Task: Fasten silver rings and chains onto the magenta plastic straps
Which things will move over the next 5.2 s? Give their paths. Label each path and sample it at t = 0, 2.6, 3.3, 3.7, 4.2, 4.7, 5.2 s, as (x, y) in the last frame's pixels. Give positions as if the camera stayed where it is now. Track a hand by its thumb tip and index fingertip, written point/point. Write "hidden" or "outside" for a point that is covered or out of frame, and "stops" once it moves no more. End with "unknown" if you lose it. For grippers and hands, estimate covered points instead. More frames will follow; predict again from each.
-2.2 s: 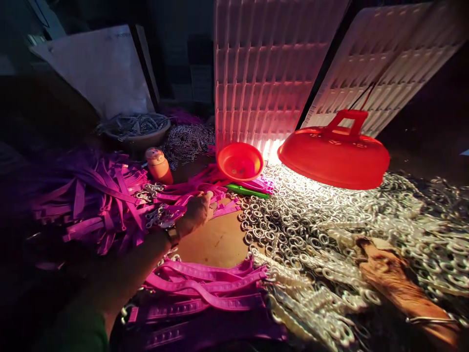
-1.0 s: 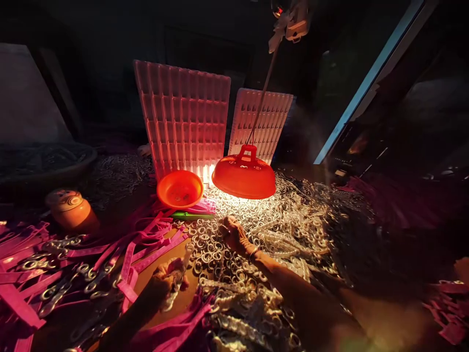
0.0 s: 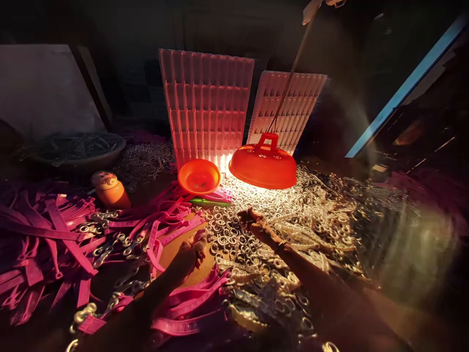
magenta plastic strap: (199, 238) (208, 252) (190, 234) (195, 242) (205, 239) (203, 246) (203, 248)
silver chain with clasp: (201, 249) (210, 263) (207, 237) hidden hidden hidden hidden
small silver ring: hidden hidden hidden (212, 227) (211, 234) (210, 235) (208, 237)
left hand: (207, 242)/(206, 245) (214, 249)/(212, 258) (199, 233)/(199, 242) (201, 233)/(201, 239) (202, 242)/(197, 247) (206, 241)/(202, 250) (210, 246)/(205, 255)
right hand: (244, 216)/(240, 218) (216, 256)/(213, 253) (208, 212)/(210, 214) (215, 224)/(217, 229) (216, 234)/(215, 233) (214, 239)/(215, 236) (208, 232)/(214, 235)

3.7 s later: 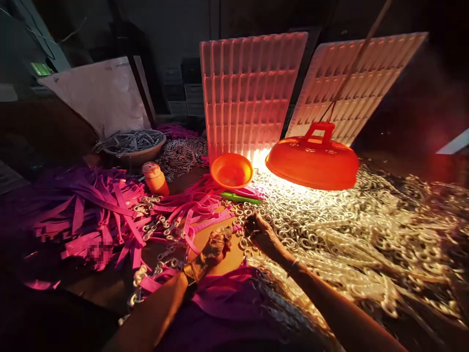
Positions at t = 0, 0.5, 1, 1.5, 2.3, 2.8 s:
magenta plastic strap: (227, 235) (238, 234) (236, 240) (235, 242) (239, 261) (250, 349)
small silver ring: (245, 223) (244, 230) (243, 230) (241, 232) (247, 265) (263, 351)
left hand: (233, 227)/(233, 233) (234, 236)/(230, 240) (239, 235)/(234, 243) (243, 242)/(238, 250) (245, 257)/(239, 269) outside
right hand: (249, 221)/(250, 225) (248, 230)/(248, 229) (247, 235)/(248, 233) (241, 227)/(247, 231) (243, 277)/(239, 263) outside/(249, 330)

